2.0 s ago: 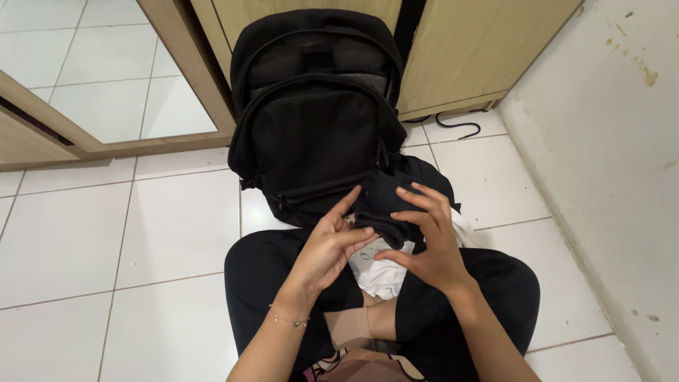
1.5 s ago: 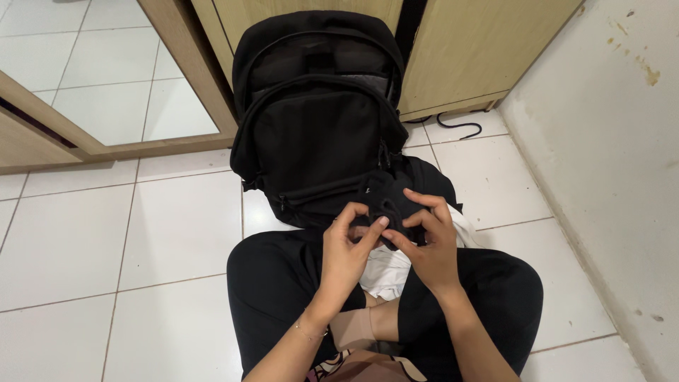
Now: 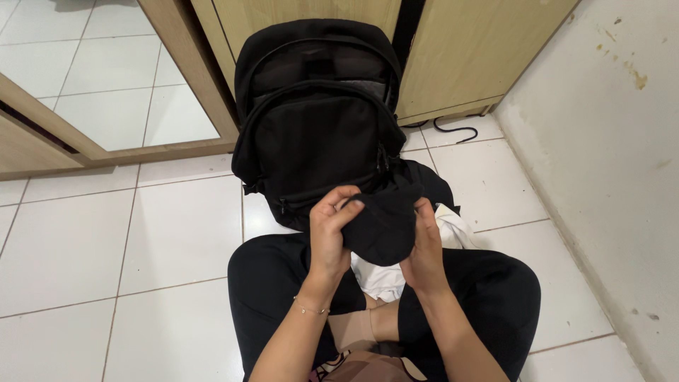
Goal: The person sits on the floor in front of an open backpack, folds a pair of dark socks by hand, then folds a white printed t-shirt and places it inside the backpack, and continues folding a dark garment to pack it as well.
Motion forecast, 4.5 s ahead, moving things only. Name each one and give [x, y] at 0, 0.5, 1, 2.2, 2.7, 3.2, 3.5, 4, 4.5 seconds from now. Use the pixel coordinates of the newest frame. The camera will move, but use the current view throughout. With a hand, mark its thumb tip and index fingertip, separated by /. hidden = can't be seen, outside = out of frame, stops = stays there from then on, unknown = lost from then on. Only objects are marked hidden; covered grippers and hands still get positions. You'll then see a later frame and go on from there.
dark socks: [382, 225] [378, 251] [377, 214] [291, 138] [306, 159] hidden hidden hidden hidden
black backpack: [317, 127] [317, 127] [317, 127] [287, 93] [283, 95] [238, 33] [317, 74] stops
white printed t-shirt: [384, 278] [384, 278] [384, 278] [384, 278] [384, 278] [384, 278] [384, 221] [449, 225] hidden
left hand: [361, 202]/[363, 193] [376, 211]/[376, 214] [361, 191]/[356, 184] [276, 211]/[282, 206] [277, 206]/[286, 196] [212, 62]/[183, 33] [322, 170]/[321, 152] [399, 212]/[396, 193] [364, 77]/[367, 74]
right hand: [413, 210]/[400, 198] [395, 216]/[375, 229] [372, 227]/[376, 178] [304, 148]/[278, 122] [326, 162]/[304, 139] [391, 157]/[390, 149] [394, 205]/[392, 203] [446, 125]/[442, 127] [564, 27]/[551, 53]

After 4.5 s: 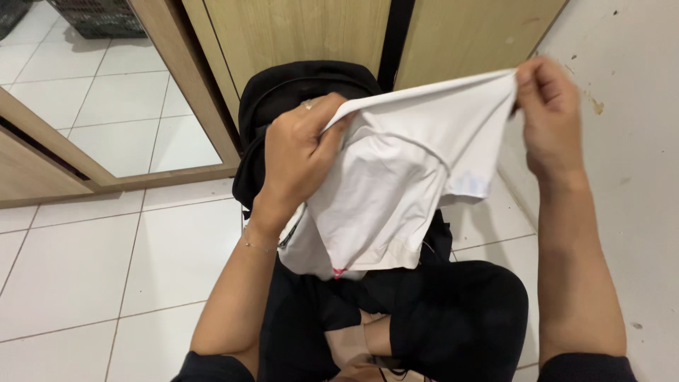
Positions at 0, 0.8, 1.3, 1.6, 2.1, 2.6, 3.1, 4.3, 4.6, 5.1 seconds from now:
white printed t-shirt: [387, 175] [380, 124] [352, 171] [358, 176] [371, 169] [358, 200] [365, 207] [363, 217] [374, 219] [360, 196]
left hand: [349, 110]/[351, 108] [344, 54]/[355, 82] [350, 103]/[351, 109] [358, 146]/[354, 104] [389, 243]/[379, 229] [367, 177]/[373, 175] [389, 211]/[374, 184] [351, 180]/[359, 188] [351, 225]/[331, 155] [348, 181]/[363, 180]
right hand: [517, 69]/[509, 90] [535, 178]/[518, 179] [359, 242]/[366, 217] [392, 213]/[380, 210] [432, 212]/[456, 137] [373, 239]/[383, 220] [402, 209]/[401, 206] [364, 255]/[376, 220] [416, 214]/[407, 199] [416, 204]/[440, 170]

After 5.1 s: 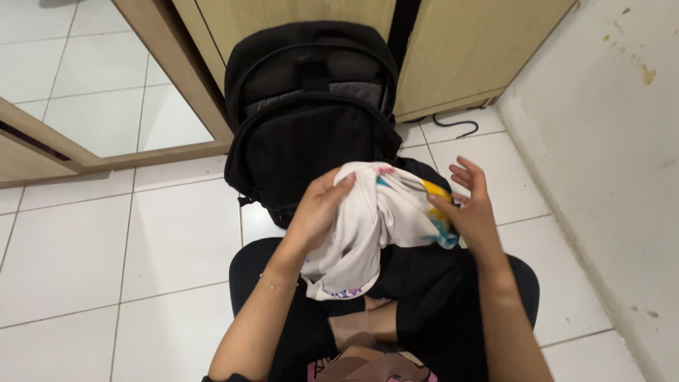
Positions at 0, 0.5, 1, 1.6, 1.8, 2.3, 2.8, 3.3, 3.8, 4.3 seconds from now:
white printed t-shirt: [371, 218] [388, 217] [364, 236] [395, 251] [388, 253] [361, 255] [383, 251] [368, 260] [378, 237] [411, 206]
left hand: [355, 179]/[372, 175] [279, 162]/[305, 157] [348, 181]/[372, 176] [377, 226]/[369, 205] [398, 219]/[397, 208] [346, 153]/[354, 166] [370, 232]/[378, 194] [386, 196]/[377, 149] [355, 189]/[333, 164] [353, 245]/[360, 224]
right hand: [430, 197]/[459, 159] [528, 194]/[522, 197] [379, 231]/[378, 216] [441, 157]/[427, 168] [425, 161]/[414, 171] [383, 238]/[394, 217] [480, 195]/[497, 182] [385, 235]/[379, 207] [474, 166]/[476, 157] [611, 106]/[601, 95]

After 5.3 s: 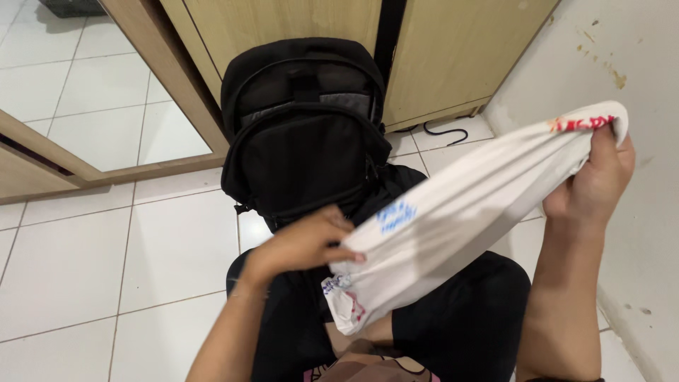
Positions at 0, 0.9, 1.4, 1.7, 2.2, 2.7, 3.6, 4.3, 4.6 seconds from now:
white printed t-shirt: [451, 218] [425, 209] [415, 231] [386, 236] [382, 228] [397, 213] [324, 185] [366, 211] [398, 211]
left hand: [358, 264]/[362, 246] [344, 174]/[345, 166] [375, 190]/[381, 203] [362, 166]/[373, 186] [338, 170]/[339, 181] [354, 226]/[339, 183] [110, 120]/[97, 110] [191, 158]/[193, 134] [398, 222]/[383, 162]
right hand: [590, 120]/[578, 120] [512, 160]/[503, 161] [473, 163]/[462, 175] [417, 205]/[414, 200] [413, 206]/[410, 199] [424, 147]/[430, 124] [502, 175]/[501, 159] [507, 147]/[498, 135] [433, 153]/[415, 152]

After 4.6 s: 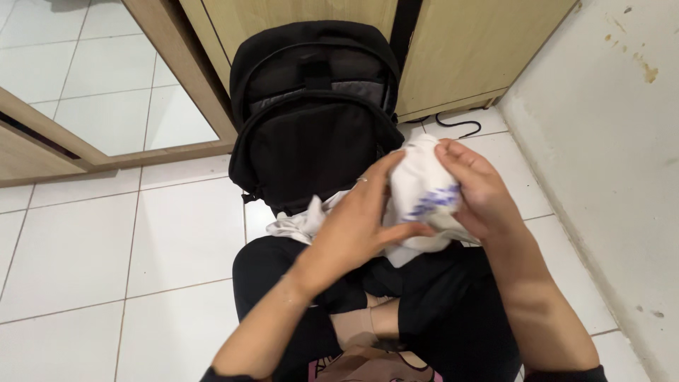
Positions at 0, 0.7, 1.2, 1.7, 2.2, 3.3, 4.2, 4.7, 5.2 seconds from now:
white printed t-shirt: [408, 207] [362, 204] [372, 200] [350, 184] [367, 142] [408, 141] [336, 182] [367, 153] [378, 211]
left hand: [409, 218]/[394, 156] [354, 162]/[369, 165] [297, 149]/[319, 149] [229, 116]/[242, 110] [110, 64]/[117, 65] [176, 64]/[166, 37] [167, 95]/[172, 86] [121, 74]/[136, 76] [113, 207]/[129, 190]
right hand: [445, 147]/[426, 146] [379, 212]/[402, 170] [450, 171]/[454, 181] [472, 180]/[462, 167] outside/[662, 62] outside [500, 180]/[503, 186] [583, 114]/[581, 103] [636, 210]/[636, 175]

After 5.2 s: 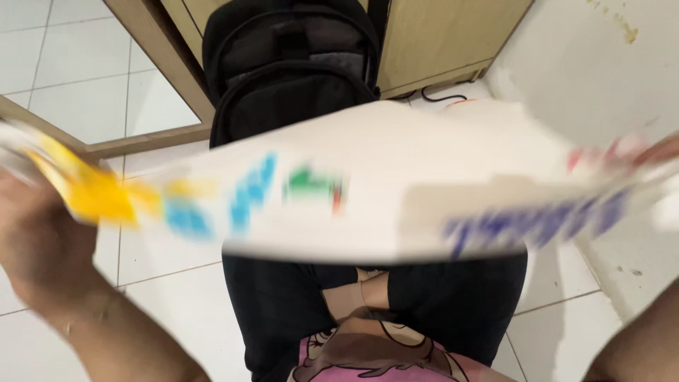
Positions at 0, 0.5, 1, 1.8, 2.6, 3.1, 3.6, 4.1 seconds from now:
white printed t-shirt: [366, 186] [364, 256] [363, 260] [342, 214] [329, 191] [365, 188] [373, 237] [367, 238]
left hand: [85, 184]/[103, 167] [222, 205]/[206, 202] [255, 200]/[244, 201] [33, 170]/[10, 172] [49, 148]/[35, 127] [76, 253]/[76, 233] [179, 241]/[179, 230] [264, 208]/[263, 195]
right hand: [626, 179]/[627, 142] [452, 183]/[454, 184] [425, 205]/[434, 197] [563, 126]/[580, 94] [569, 145]/[578, 128] [576, 236]/[569, 223] [509, 216]/[508, 211] [435, 206]/[448, 203]

